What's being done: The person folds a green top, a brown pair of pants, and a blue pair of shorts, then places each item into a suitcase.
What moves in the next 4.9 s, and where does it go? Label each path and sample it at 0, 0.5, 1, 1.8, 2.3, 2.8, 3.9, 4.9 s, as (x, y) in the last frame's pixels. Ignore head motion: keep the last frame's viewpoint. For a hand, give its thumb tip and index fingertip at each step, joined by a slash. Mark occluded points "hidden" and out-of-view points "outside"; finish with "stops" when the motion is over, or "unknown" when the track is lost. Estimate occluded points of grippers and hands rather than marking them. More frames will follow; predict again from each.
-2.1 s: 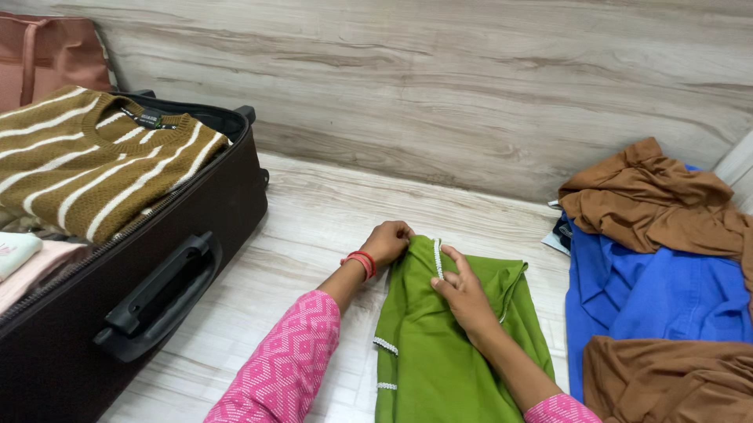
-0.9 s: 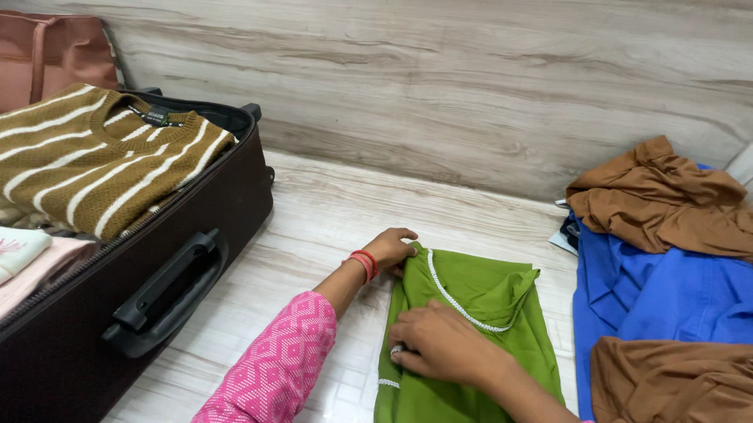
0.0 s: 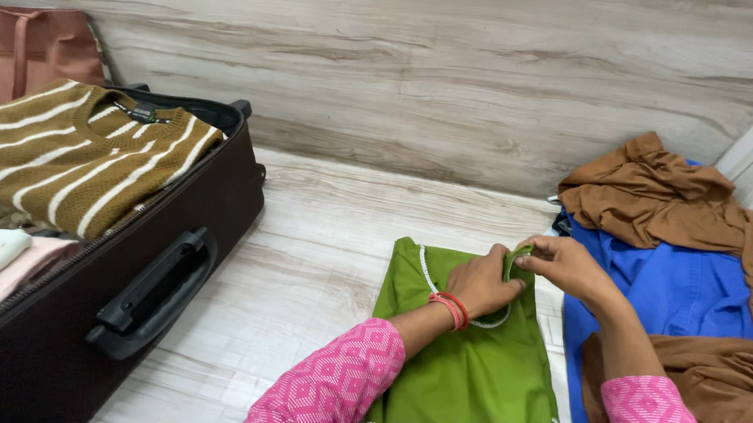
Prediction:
green top with white trim: (471, 347) (471, 345) (468, 347) (474, 344) (463, 340) (422, 303) (358, 253) outside
left hand: (518, 284)/(500, 264) (489, 260)/(487, 258) (511, 273)/(492, 276) (506, 254)/(500, 255) (504, 356)/(510, 316) (394, 235)/(384, 216) (278, 219)/(288, 176) outside
right hand: (520, 263)/(515, 259) (520, 244)/(519, 245) (524, 236)/(514, 233) (513, 253)/(499, 258) (510, 271)/(524, 254) (478, 270)/(499, 254) (409, 201)/(397, 152) outside

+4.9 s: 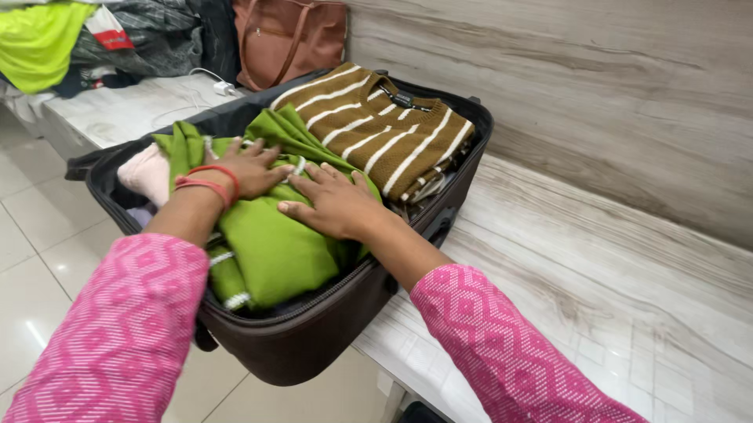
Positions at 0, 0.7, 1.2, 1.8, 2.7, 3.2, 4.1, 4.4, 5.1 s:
green top with white trim: (268, 229) (264, 213) (346, 191) stops
brown pants: outside outside outside outside outside (692, 341) (747, 408) (730, 375) (604, 360)
left hand: (277, 166)/(269, 150) (301, 149)/(292, 131) (401, 85)/(382, 81) outside (688, 265)/(680, 285) (662, 286)/(628, 239) (643, 304)/(637, 289) (597, 268)/(588, 262) (607, 252)/(608, 239)
right hand: (281, 210)/(292, 177) (288, 289)/(267, 223) (364, 209)/(365, 179) outside (725, 351)/(702, 343) outside outside outside outside

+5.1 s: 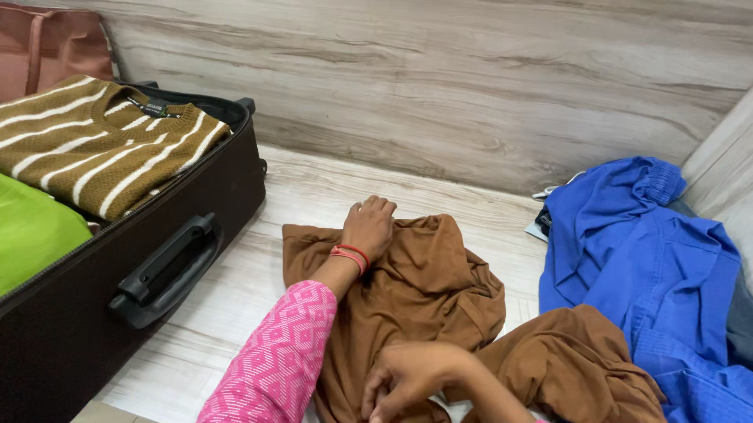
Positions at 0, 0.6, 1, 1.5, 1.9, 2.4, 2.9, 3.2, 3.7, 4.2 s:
brown pants: (424, 311) (428, 311) (425, 287) (397, 247) (407, 193) (383, 229) (397, 281) (400, 287) (388, 287) (375, 252)
left hand: (389, 218)/(390, 207) (424, 274)/(419, 248) (443, 198)/(442, 197) (326, 76)/(321, 69) outside (435, 177)/(422, 141) (316, 226)/(308, 221) (425, 271)/(423, 263) (337, 217)/(346, 212) (312, 196)/(318, 175)
right hand: outside/(367, 413) (462, 280)/(465, 268) (470, 254)/(471, 240) (566, 256)/(569, 244) (588, 136)/(589, 126) (494, 163)/(504, 139) (525, 268)/(530, 263) (490, 293)/(495, 285) (518, 306)/(523, 293) (570, 223)/(573, 213)

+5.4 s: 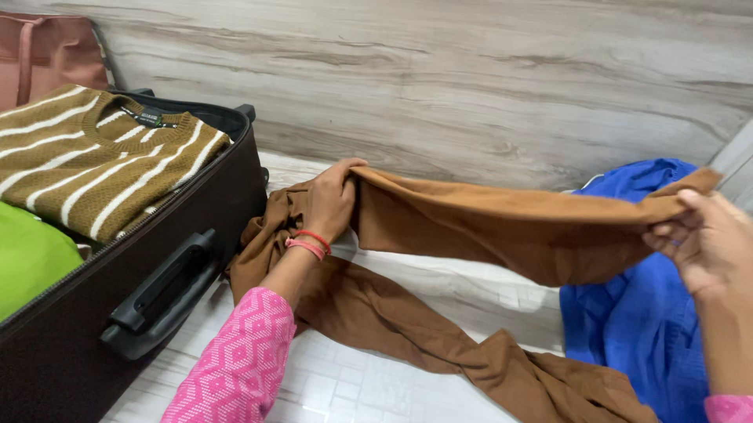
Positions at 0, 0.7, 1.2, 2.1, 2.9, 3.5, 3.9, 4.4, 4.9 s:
brown pants: (394, 241) (423, 290) (421, 277) (433, 274) (421, 269) (411, 269) (437, 276) (433, 276) (420, 270)
left hand: (345, 181)/(357, 167) (340, 236)/(338, 231) (413, 267)/(411, 240) (436, 311)/(437, 300) (463, 326)/(461, 312) (472, 250)/(466, 245) (436, 258)/(425, 245) (414, 242)/(411, 249) (417, 207)/(417, 206)
right hand: (686, 201)/(677, 204) (612, 296)/(617, 295) (506, 265)/(519, 242) (501, 341)/(502, 334) (531, 309)/(539, 311) (558, 313)/(557, 297) (655, 253)/(637, 240) (576, 250)/(565, 251) (506, 325)/(524, 316)

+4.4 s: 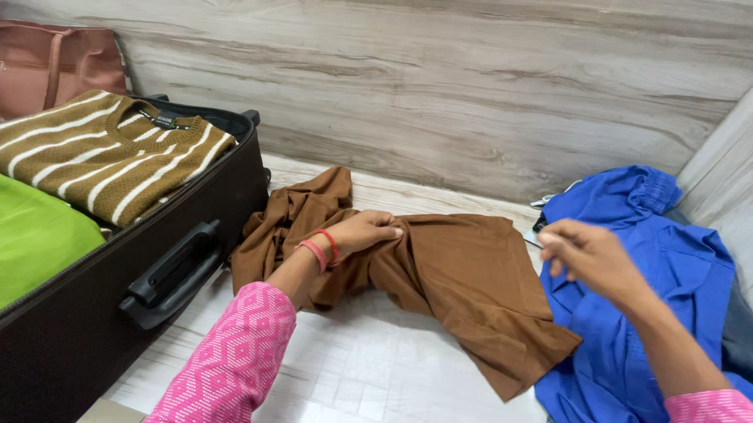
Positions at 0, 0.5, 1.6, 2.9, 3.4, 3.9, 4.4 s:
brown pants: (418, 264) (405, 257) (426, 248) (393, 242) (473, 282) (465, 297) (449, 284)
left hand: (401, 232)/(398, 239) (399, 197)/(401, 197) (320, 151)/(319, 164) (452, 290)/(447, 254) (557, 343)/(570, 309) (362, 311)/(374, 284) (279, 212)/(281, 214)
right hand: (546, 239)/(538, 241) (483, 309)/(501, 301) (617, 201)/(603, 194) (517, 247)/(514, 244) unknown

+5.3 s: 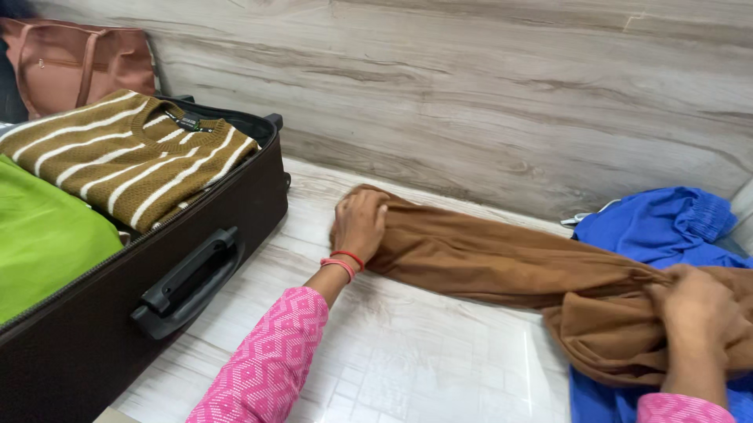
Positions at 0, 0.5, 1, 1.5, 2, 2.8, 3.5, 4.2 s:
brown pants: (529, 268) (559, 282) (566, 301) (545, 308) (561, 309) (463, 306) (548, 280) (604, 293)
left hand: (384, 211)/(384, 201) (420, 288)/(416, 242) (416, 303)/(417, 277) (351, 271)/(361, 261) (400, 258)/(388, 250) (276, 47)/(285, 63) (562, 218)/(522, 151) (452, 273)/(421, 259)
right hand: (637, 284)/(656, 272) (480, 284)/(481, 263) (479, 279)/(473, 265) (489, 306)/(495, 294) (503, 259)/(509, 240) (367, 340)/(376, 294) (585, 230)/(536, 211) outside/(742, 216)

